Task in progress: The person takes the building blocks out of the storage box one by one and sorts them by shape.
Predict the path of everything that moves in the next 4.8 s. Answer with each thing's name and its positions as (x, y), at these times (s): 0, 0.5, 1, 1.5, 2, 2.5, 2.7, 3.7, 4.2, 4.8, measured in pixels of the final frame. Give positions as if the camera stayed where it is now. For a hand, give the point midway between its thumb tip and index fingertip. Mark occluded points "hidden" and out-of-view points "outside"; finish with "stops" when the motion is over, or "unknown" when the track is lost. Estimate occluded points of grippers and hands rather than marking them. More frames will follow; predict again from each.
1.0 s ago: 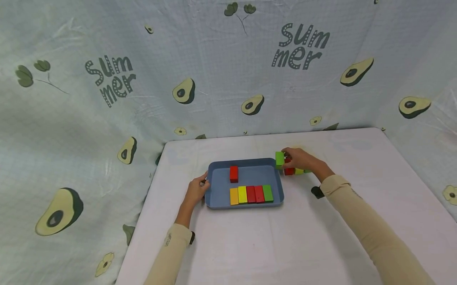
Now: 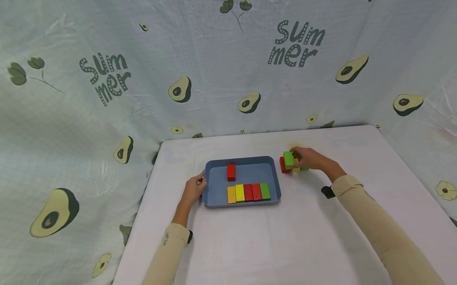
green rectangular block: (288, 160) (295, 158) (300, 156) (302, 154) (306, 154) (311, 154) (312, 155) (313, 161) stops
right hand: (288, 160) (294, 158) (299, 155) (301, 154) (304, 154) (309, 154) (310, 154) (311, 161) (311, 160) (312, 154)

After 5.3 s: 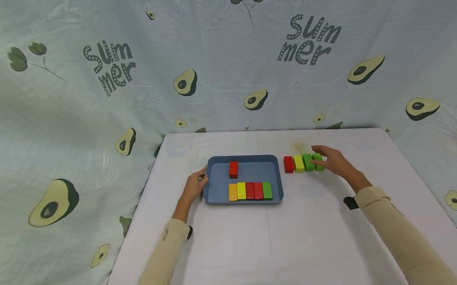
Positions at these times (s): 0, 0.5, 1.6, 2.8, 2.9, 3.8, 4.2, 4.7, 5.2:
right hand: (308, 155) (294, 156) (272, 155) (254, 159) (253, 159) (239, 163) (238, 166) (235, 166) (237, 170)

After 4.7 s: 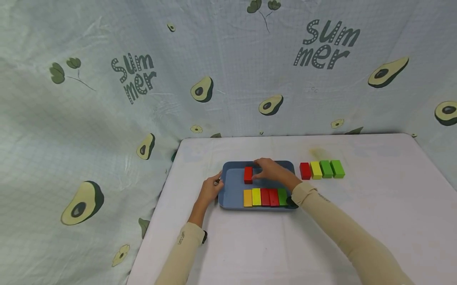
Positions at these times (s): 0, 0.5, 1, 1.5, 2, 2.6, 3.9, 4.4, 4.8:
red rectangular block: (248, 175) (248, 175) (248, 175) (249, 174) (250, 174) (259, 170) (268, 172) stops
right hand: (250, 171) (251, 175) (249, 175) (248, 175) (249, 175) (258, 170) (266, 171) (270, 172) (271, 172)

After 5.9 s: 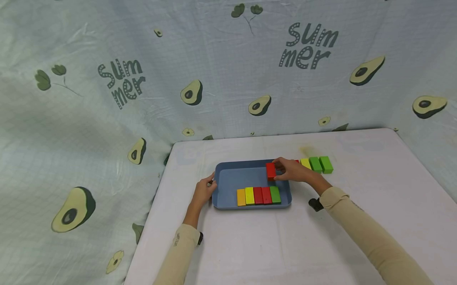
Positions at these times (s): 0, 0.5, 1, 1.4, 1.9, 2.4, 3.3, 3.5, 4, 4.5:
red rectangular block: (271, 172) (271, 171) (278, 169) (279, 168) (289, 167) (296, 176) (298, 185) stops
right hand: (270, 172) (272, 172) (277, 170) (278, 169) (288, 168) (295, 176) (298, 185) (299, 185) (299, 185) (295, 178)

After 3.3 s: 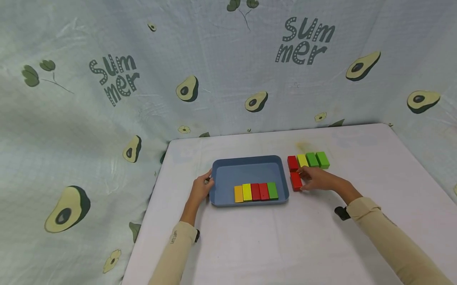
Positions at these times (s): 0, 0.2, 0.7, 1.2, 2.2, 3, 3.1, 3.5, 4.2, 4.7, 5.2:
right hand: (295, 181) (296, 182) (296, 181) (292, 175) (271, 185) (269, 189) (269, 189) (268, 191) stops

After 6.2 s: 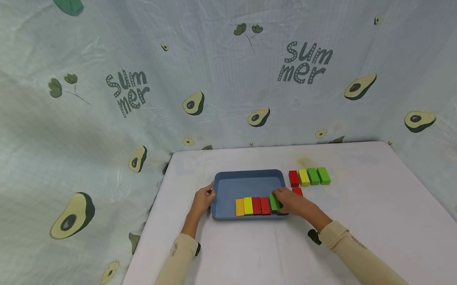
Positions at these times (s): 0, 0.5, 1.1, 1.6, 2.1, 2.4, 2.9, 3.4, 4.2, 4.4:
green rectangular block: (274, 203) (276, 200) (290, 188) (298, 192) (306, 192) (310, 194) (312, 197) (313, 199) (310, 197) (310, 197)
right hand: (272, 204) (274, 200) (288, 190) (296, 193) (304, 194) (307, 194) (310, 197) (311, 201) (307, 199) (307, 198)

